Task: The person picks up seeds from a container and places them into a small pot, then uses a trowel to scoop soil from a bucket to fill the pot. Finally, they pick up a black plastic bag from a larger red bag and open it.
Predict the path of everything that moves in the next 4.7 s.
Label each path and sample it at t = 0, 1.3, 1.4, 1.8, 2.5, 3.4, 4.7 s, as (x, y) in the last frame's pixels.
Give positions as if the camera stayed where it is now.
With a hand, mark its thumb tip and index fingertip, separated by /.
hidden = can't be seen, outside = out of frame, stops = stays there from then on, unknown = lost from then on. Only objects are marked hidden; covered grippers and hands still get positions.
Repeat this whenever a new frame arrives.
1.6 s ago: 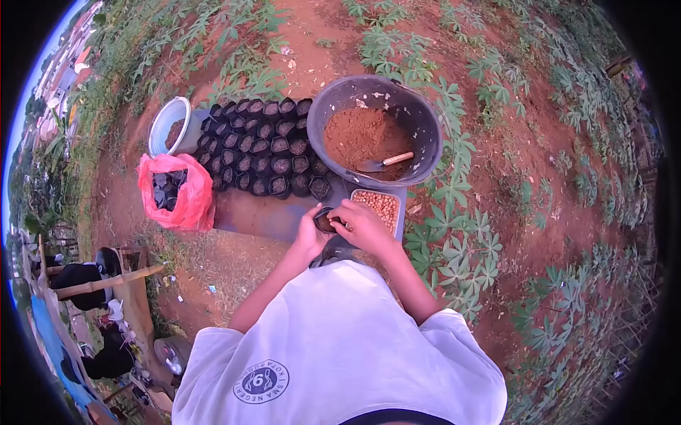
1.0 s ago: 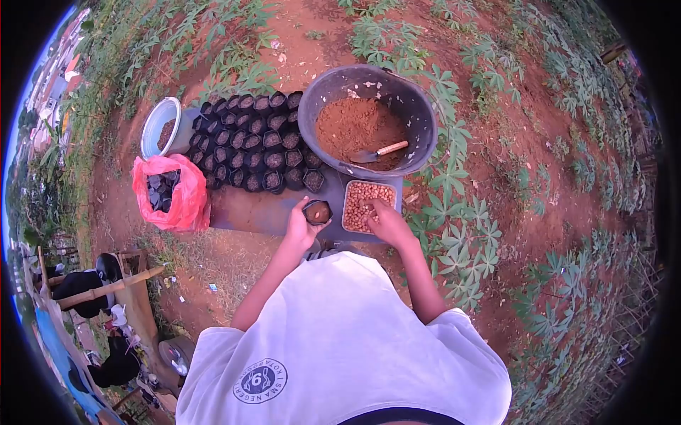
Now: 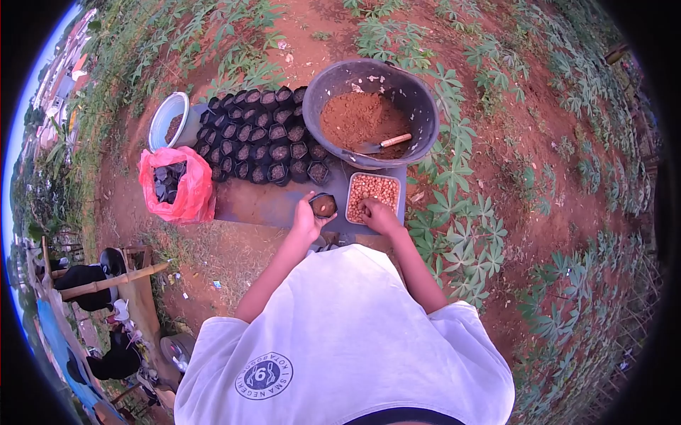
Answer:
small black polybag pot: (322, 205) (333, 212) (333, 212) (327, 210) (314, 201) (313, 214) (205, 260)
small trowel with wooden handle: (383, 145) (383, 145) (383, 145) (382, 144) (381, 146) (386, 117) (272, 198)
peanut seed: (362, 205) (339, 210) (333, 212) (323, 213) (311, 205) (310, 218) (203, 264)
left hand: (312, 192)/(325, 194) (324, 198)/(335, 202) (324, 196)/(335, 199) (318, 194)/(326, 195) (304, 189)/(317, 189) (303, 202)/(318, 203) (194, 251)/(203, 250)
right hand: (364, 215)/(364, 210) (343, 217)/(344, 208) (351, 209)/(351, 197) (391, 130)/(389, 115) (386, 145)/(392, 137) (400, 128)/(406, 123) (261, 218)/(263, 207)

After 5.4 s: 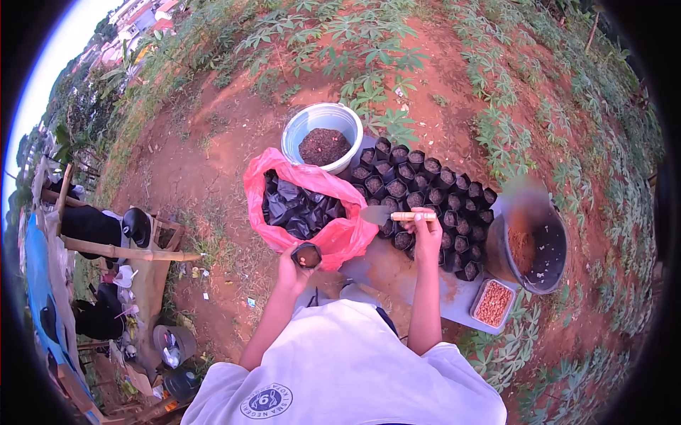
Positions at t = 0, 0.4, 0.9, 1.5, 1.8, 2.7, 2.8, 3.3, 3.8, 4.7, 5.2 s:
small black polybag pot: (306, 256) (290, 202) (262, 156) (251, 152) (251, 153) (249, 154) (250, 154) (261, 146) (260, 148) (262, 149) (265, 151)
small trowel with wooden handle: (396, 216) (369, 169) (326, 131) (325, 140) (322, 146) (320, 137) (319, 133) (294, 121) (268, 126) (261, 119) (314, 139)
peanut seed: (303, 260) (285, 205) (258, 159) (247, 154) (247, 155) (245, 156) (246, 156) (257, 148) hidden hidden hidden
left hand: (295, 244)/(308, 244) (282, 187)/(290, 189) (258, 144)/(267, 145) (249, 141)/(257, 141) (249, 142)/(256, 142) (247, 143)/(254, 143) (248, 142)/(254, 142) (255, 136)/(264, 137) (255, 137)/(264, 138) (256, 139)/(265, 139) (258, 141)/(267, 142)
right hand: (417, 217)/(414, 213) (390, 168)/(389, 163) (328, 131)/(332, 126) (325, 136)/(330, 135) (327, 136)/(331, 137) (334, 125)/(333, 128) (335, 122)/(333, 123) (313, 108)/(312, 107) (277, 117)/(279, 114) (268, 116)/(271, 110) (315, 143)/(317, 135)

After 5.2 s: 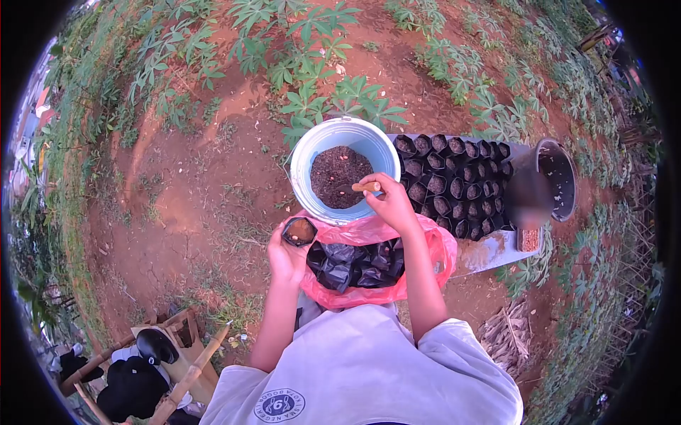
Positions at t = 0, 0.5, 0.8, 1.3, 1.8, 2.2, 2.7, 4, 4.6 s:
small black polybag pot: (299, 232) (302, 231) (302, 230) (293, 232) (291, 235) (286, 239) (281, 239) (276, 233) (287, 236)
small trowel with wooden handle: (359, 188) (349, 189) (349, 191) (353, 200) (357, 203) (357, 194) (345, 191) (348, 187) (347, 226)
left hand: (281, 224)/(292, 218) (283, 225)/(294, 216) (281, 224)/(293, 217) (274, 225)/(287, 220) (274, 227)/(287, 220) (268, 232)/(280, 226) (263, 232)/(273, 228) (256, 225)/(268, 220) (269, 226)/(281, 221)
right hand: (368, 195)/(364, 183) (357, 194)/(353, 184) (357, 195)/(354, 185) (368, 200)/(367, 192) (376, 202)/(375, 196) (369, 196)/(369, 188) (361, 191)/(363, 187) (367, 190)/(369, 183) (385, 232)/(381, 220)

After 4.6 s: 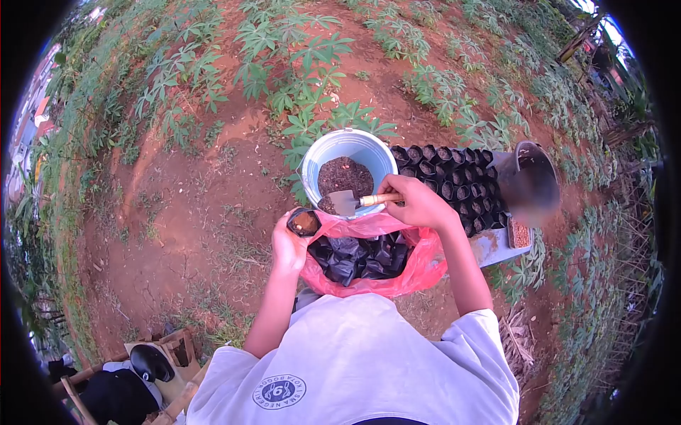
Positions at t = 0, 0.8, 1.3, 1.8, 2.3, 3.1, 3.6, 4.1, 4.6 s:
small black polybag pot: (303, 222) (305, 236) (308, 236) (310, 234) (314, 230) (304, 226) (305, 223) stops
small trowel with wooden handle: (361, 202) (336, 228) (335, 228) (336, 226) (338, 221) (363, 188) (363, 186) (358, 184) (354, 188)
left hand: (287, 213)/(299, 208) (289, 227)/(304, 218) (292, 227)/(303, 219) (292, 226)/(304, 218) (296, 221)/(310, 214) (286, 216)/(294, 214) (288, 214)/(299, 211) stops
right hand: (392, 204)/(388, 195) (365, 226)/(362, 218) (362, 227)/(361, 219) (365, 227)/(361, 217) (368, 225)/(364, 215) (378, 188)/(378, 184) (375, 180)/(374, 180) (375, 181)/(369, 179) (369, 186)/(364, 182)

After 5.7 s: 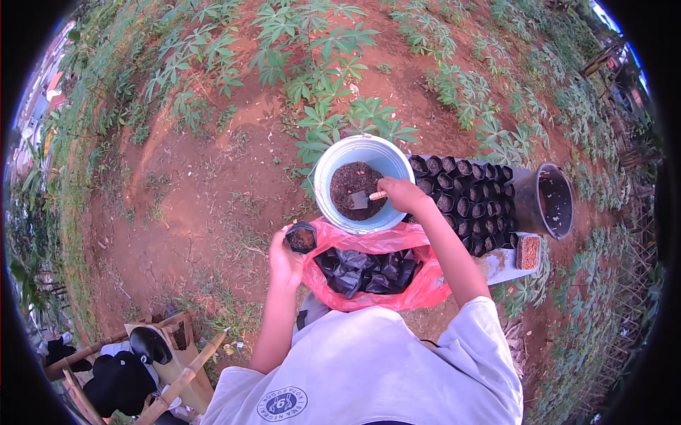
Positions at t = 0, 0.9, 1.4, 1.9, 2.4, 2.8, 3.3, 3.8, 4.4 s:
small black polybag pot: (301, 238) (327, 242) (321, 250) (327, 251) (331, 247) (327, 246) (323, 241) (336, 240) (333, 258)
small trowel with wooden handle: (370, 198) (386, 232) (356, 247) (357, 253) (355, 252) (349, 249) (348, 247) (393, 233) (390, 201)
left hand: (284, 229)/(294, 224) (309, 231)/(320, 224) (306, 238)/(314, 234) (311, 240)/(320, 233) (312, 240)/(321, 232) (308, 239)/(316, 231) (302, 235)/(309, 228) (316, 237)/(323, 227) (315, 257)/(321, 245)
right hand: (393, 195)/(383, 190) (428, 234)/(411, 225) (393, 249)/(379, 241) (397, 259)/(377, 248) (392, 262)/(379, 252) (378, 256)/(375, 248) (388, 257)/(377, 247) (430, 247)/(414, 232) (408, 200)/(403, 193)

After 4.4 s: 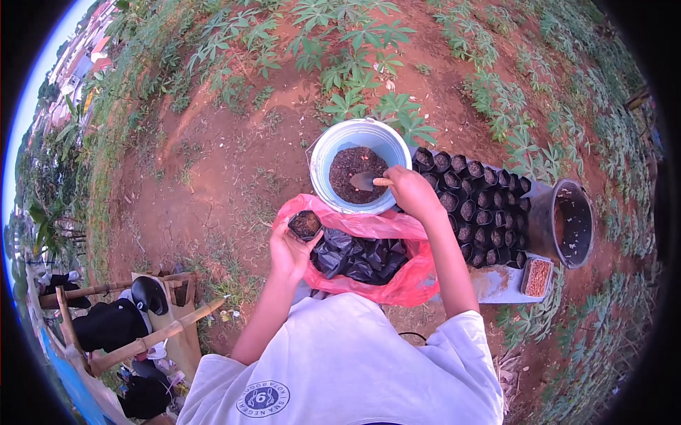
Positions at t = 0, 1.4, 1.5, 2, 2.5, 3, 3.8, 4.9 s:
small black polybag pot: (304, 225) (282, 180) (283, 180) (288, 184) (283, 190) (276, 193) (329, 229) (358, 243)
small trowel with wooden handle: (375, 182) (360, 179) (363, 180) (363, 185) (354, 181) (355, 175) (384, 226) (382, 256)
left hand: (286, 220)/(296, 212) (268, 171)/(279, 167) (269, 170)/(280, 167) (274, 174)/(285, 171) (269, 181)/(280, 177) (260, 186)/(270, 181) (311, 218)/(323, 213) (342, 230)/(356, 225)
right hand: (393, 184)/(390, 176) (377, 183)/(373, 178) (380, 184)/(376, 179) (384, 188)/(378, 181) (377, 184)/(371, 178) (376, 178)/(371, 172) (423, 228)/(413, 218) (414, 260)/(418, 256)

